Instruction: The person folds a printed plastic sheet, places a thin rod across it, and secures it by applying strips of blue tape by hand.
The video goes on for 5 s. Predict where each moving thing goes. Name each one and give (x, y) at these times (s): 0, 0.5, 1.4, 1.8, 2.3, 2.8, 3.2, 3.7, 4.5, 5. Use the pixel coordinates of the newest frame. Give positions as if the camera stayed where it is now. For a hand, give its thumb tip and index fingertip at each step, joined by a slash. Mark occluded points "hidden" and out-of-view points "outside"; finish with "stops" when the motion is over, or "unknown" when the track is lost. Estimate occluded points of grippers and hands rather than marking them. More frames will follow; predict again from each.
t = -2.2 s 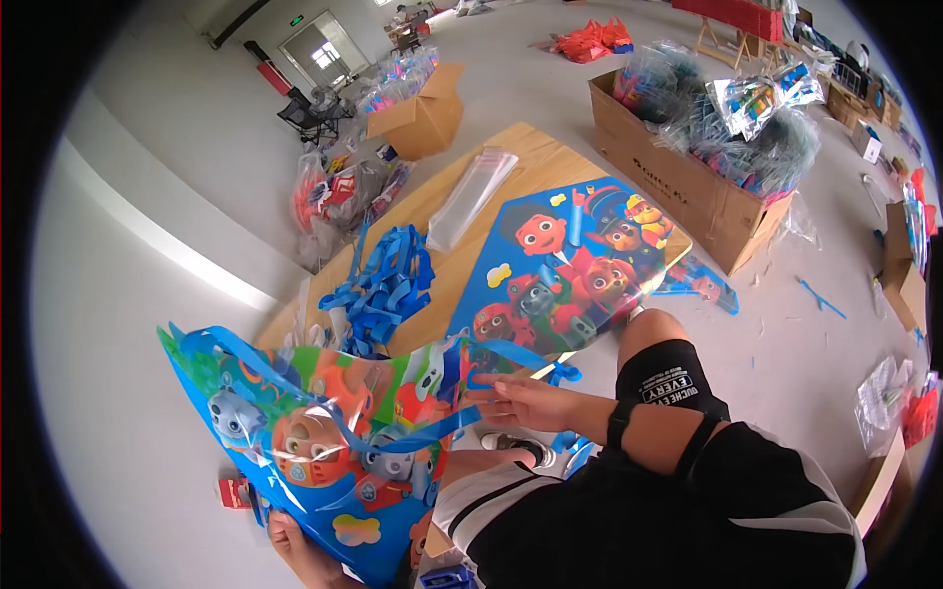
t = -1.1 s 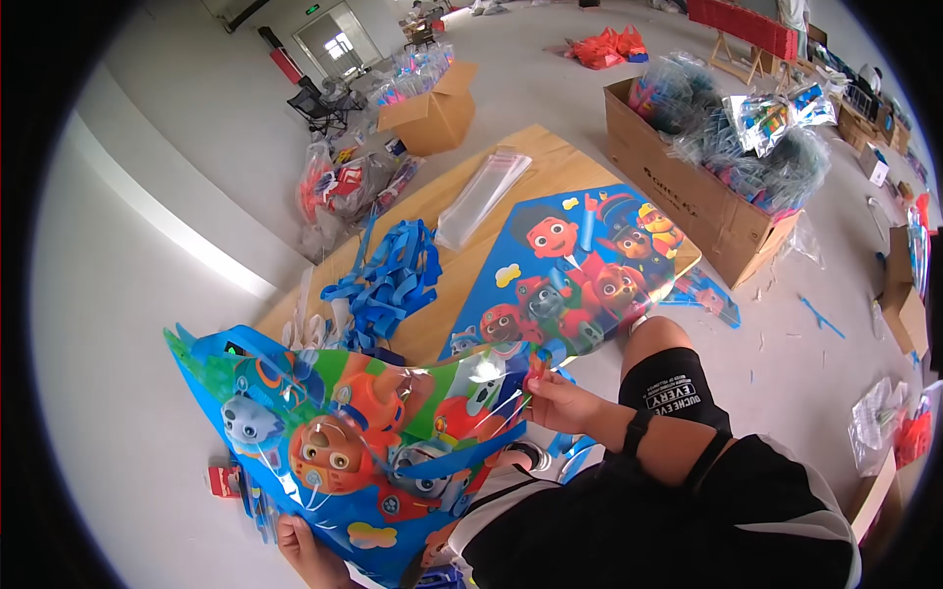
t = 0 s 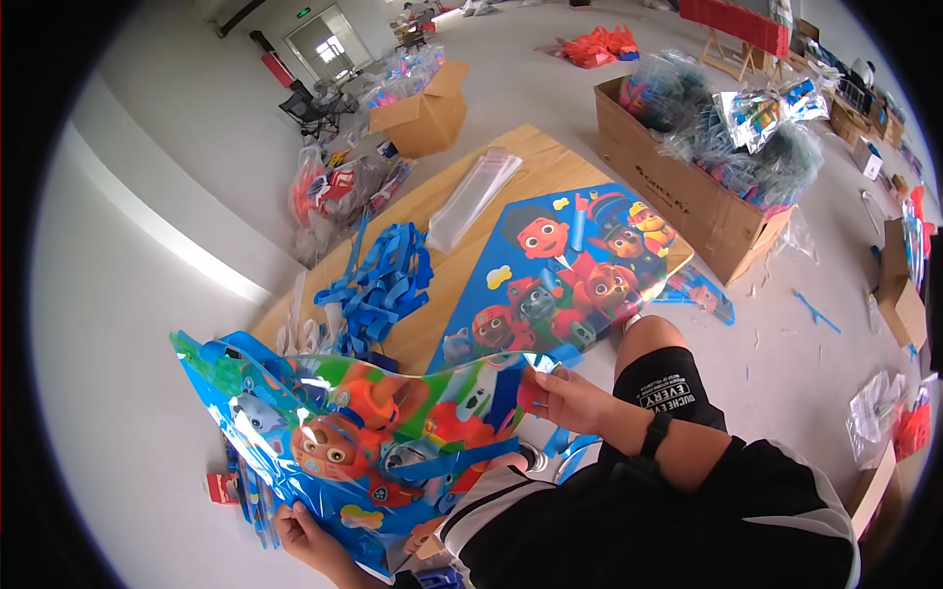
folded blue cartoon-printed plastic kite with ribbon tails: (365, 446) (371, 443) (371, 439) (379, 429) (498, 326) (558, 301) (558, 287) stops
left hand: (291, 503)/(296, 502) (298, 498)/(301, 498) (290, 496)/(295, 499) (297, 482)/(303, 489) (412, 338)/(414, 337) (491, 294)/(485, 302) (492, 291)/(484, 298) (490, 285)/(483, 292) (490, 282)/(482, 291) (482, 286)/(479, 293)
right hand: (534, 373)/(519, 367) (526, 391)/(516, 386) (519, 410)/(515, 409) (553, 354)/(544, 352) (655, 285)/(648, 288) (633, 334)/(636, 346) (533, 337)/(528, 302) (533, 339)/(533, 300) stops

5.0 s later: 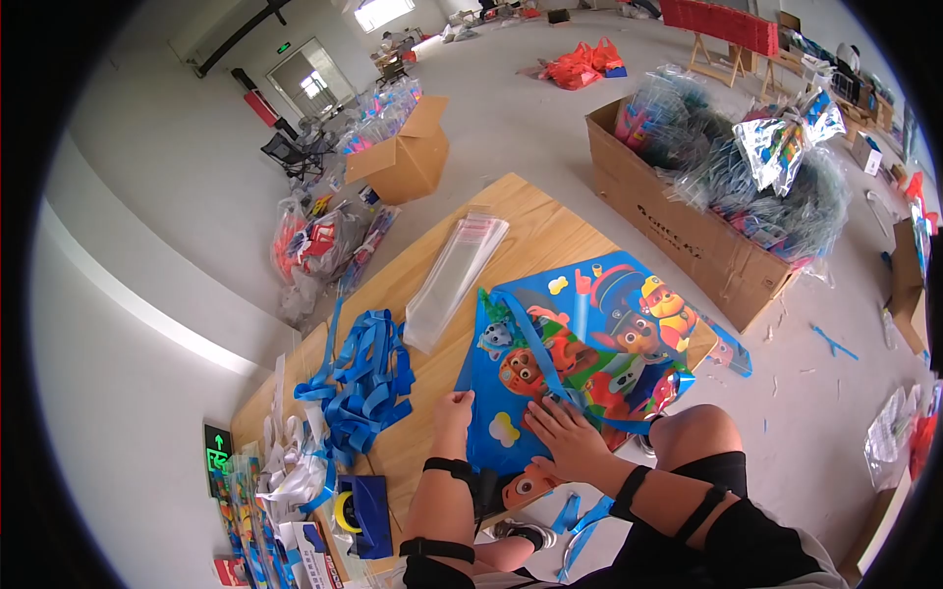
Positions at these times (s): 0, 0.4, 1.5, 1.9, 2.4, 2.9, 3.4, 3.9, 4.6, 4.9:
left hand: (471, 389)/(469, 395) (471, 390)/(469, 395) (500, 415)/(482, 396) (527, 479)/(502, 453) (513, 489)/(476, 470) (530, 451)/(503, 426) stops

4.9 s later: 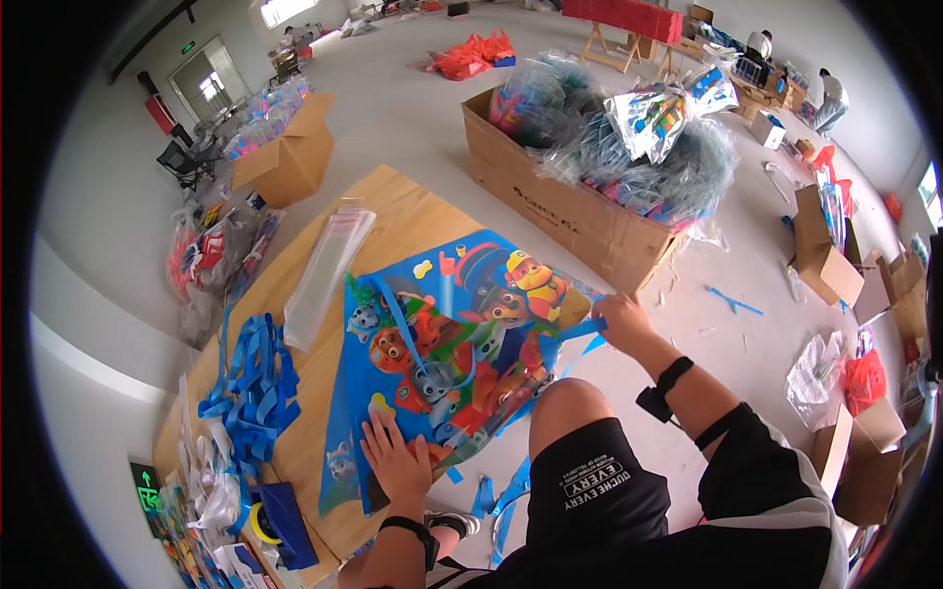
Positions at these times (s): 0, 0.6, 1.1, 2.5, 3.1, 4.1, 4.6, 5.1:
right hand: (600, 328)/(595, 319) (616, 272)/(609, 251) (517, 394)/(516, 354) (611, 284)/(616, 291) (525, 393)/(512, 350) (523, 410)/(519, 355) (529, 414)/(521, 354) (556, 348)/(551, 337)

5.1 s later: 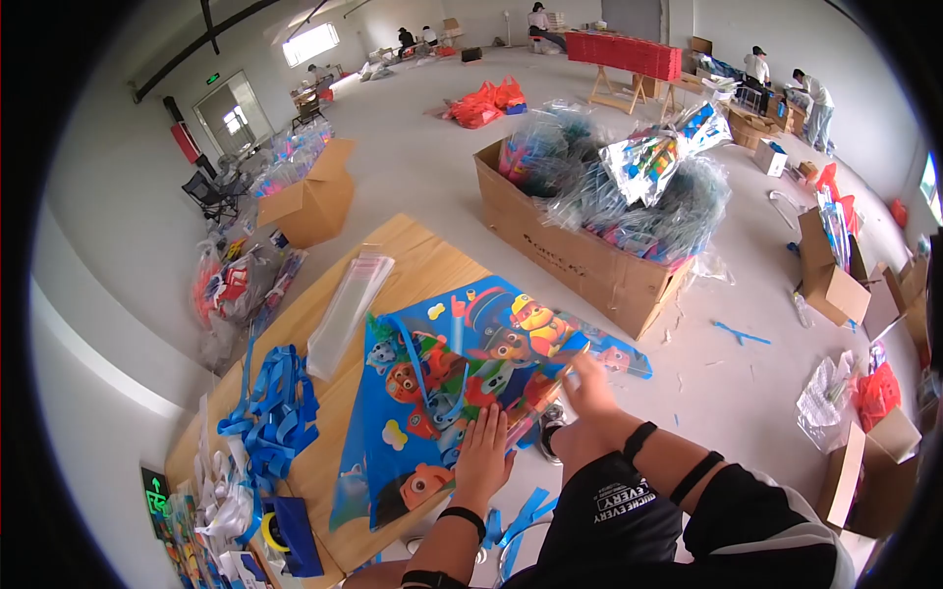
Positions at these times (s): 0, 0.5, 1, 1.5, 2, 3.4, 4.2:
right hand: (553, 381)/(550, 371) (590, 330)/(579, 343) (595, 322)/(594, 328) (601, 302)/(596, 299) (505, 410)/(492, 391) (492, 453)/(477, 408) (511, 468)/(515, 438)

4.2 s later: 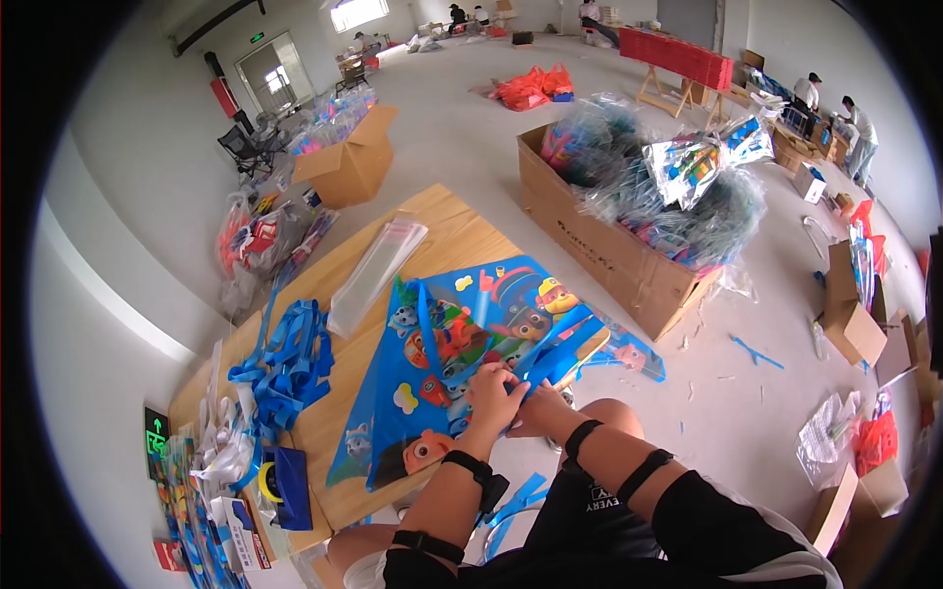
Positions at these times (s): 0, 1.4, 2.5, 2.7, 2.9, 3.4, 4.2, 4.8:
left hand: (526, 387)/(513, 383) (534, 371)/(515, 334) (363, 470)/(358, 459) (361, 472)/(349, 462) (361, 477)/(345, 465) (359, 478)/(341, 469) (359, 476)/(336, 467) (353, 480)/(332, 470)
right hand: (515, 447)/(524, 418) (509, 429)/(499, 389) (496, 423)/(500, 369) (500, 398)/(499, 369) (505, 391)/(498, 370) (502, 396)/(498, 370) (498, 403)/(499, 370) (498, 405)/(498, 370)

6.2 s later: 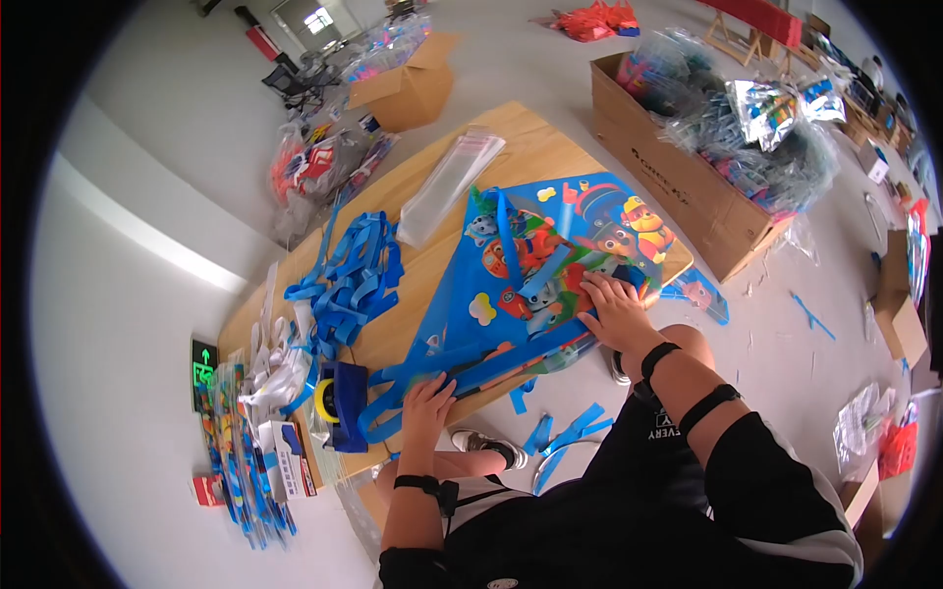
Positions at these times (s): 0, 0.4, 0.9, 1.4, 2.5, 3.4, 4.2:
left hand: (453, 400)/(454, 384) (450, 399)/(451, 389) (449, 397)/(449, 389) (521, 389)/(503, 354) (488, 386)/(475, 368) (492, 385)/(480, 366) (536, 378)/(516, 343)

